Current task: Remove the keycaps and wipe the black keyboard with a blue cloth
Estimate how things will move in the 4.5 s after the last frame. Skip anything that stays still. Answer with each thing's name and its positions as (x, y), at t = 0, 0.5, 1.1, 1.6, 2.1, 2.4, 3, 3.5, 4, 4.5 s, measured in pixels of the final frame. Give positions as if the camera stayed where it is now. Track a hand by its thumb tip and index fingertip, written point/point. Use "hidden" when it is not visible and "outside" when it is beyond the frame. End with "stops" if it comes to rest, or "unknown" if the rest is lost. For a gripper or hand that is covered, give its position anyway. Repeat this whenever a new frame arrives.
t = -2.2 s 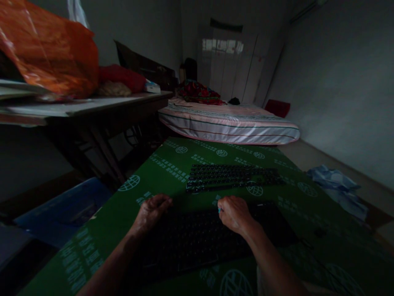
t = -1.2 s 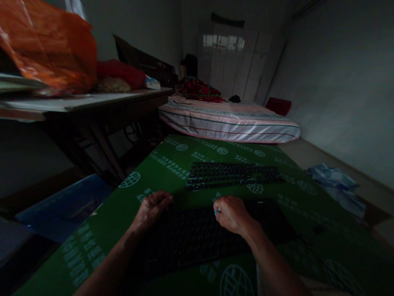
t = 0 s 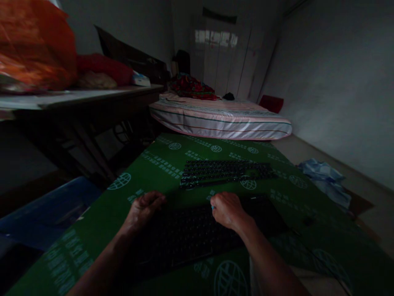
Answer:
blue cloth: (214, 208) (215, 208) (217, 206) (214, 208) (214, 208) (212, 209) (202, 210) stops
left hand: (167, 198)/(164, 202) (167, 198)/(164, 203) (167, 199)/(165, 204) (167, 201)/(166, 206) (166, 204)/(165, 208) (162, 206)/(161, 210) (149, 213)/(148, 218) stops
right hand: (218, 209)/(215, 212) (218, 209)/(215, 213) (218, 208)/(215, 208) (215, 209)/(213, 212) (214, 210)/(213, 213) (212, 210)/(210, 214) (203, 213)/(201, 217) stops

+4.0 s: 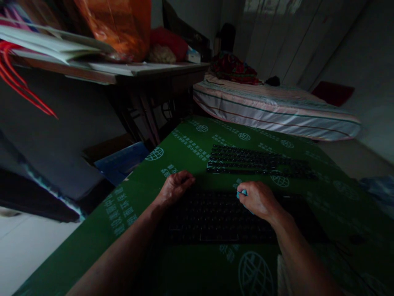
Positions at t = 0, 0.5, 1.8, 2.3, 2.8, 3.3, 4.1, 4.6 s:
blue cloth: (242, 193) (241, 194) (241, 193) (241, 193) (237, 194) (245, 194) (244, 190) (256, 186)
right hand: (242, 195)/(238, 197) (242, 195)/(238, 197) (242, 195)/(240, 199) (242, 194)/(240, 199) (241, 194)/(239, 200) (248, 195)/(245, 198) (244, 193)/(242, 198) (255, 188)/(252, 190)

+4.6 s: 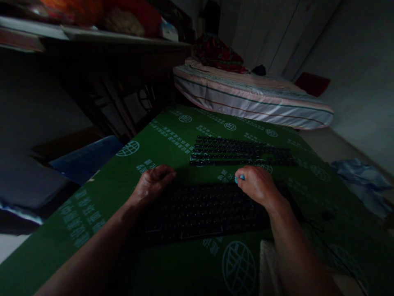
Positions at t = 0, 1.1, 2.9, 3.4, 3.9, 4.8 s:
blue cloth: (240, 178) (231, 184) hidden hidden hidden (232, 183)
right hand: (239, 180)/(236, 182) (234, 186)/(231, 190) (231, 177)/(225, 176) (232, 179)/(225, 177) (230, 178)/(224, 177) (239, 187)/(230, 185)

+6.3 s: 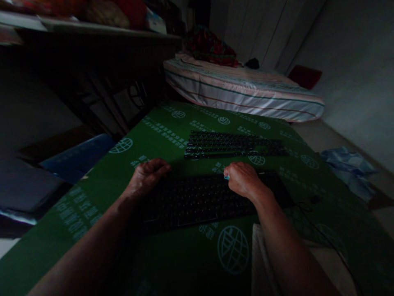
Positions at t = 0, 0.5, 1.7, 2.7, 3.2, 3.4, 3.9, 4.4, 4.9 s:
blue cloth: (227, 178) (229, 177) (228, 177) (229, 176) (228, 177) (236, 176) (232, 175) (232, 177) (235, 175)

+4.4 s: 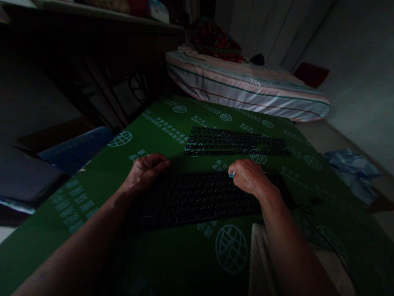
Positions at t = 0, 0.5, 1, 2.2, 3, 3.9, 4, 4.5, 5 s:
blue cloth: (232, 175) (235, 173) (235, 174) (236, 175) (242, 173) (241, 174) (241, 174) (236, 176) (237, 176)
right hand: (239, 177)/(229, 176) (240, 176)/(231, 176) (241, 177)/(232, 177) (241, 177)/(233, 177) (246, 173)/(237, 173) (243, 174)/(234, 174) (241, 173)/(233, 173) (240, 175)/(232, 176) (241, 176)/(234, 179)

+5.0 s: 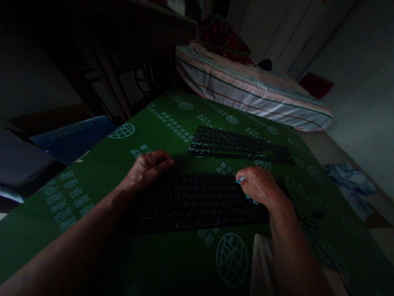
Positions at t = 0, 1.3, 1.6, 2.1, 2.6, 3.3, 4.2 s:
blue cloth: (242, 182) (249, 183) (248, 184) (248, 183) (251, 188) (261, 179) (242, 179)
right hand: (246, 182)/(238, 184) (249, 179)/(240, 178) (250, 181)/(240, 180) (251, 181)/(241, 180) (251, 182)/(243, 180) (258, 171)/(251, 170) (247, 180)/(240, 179)

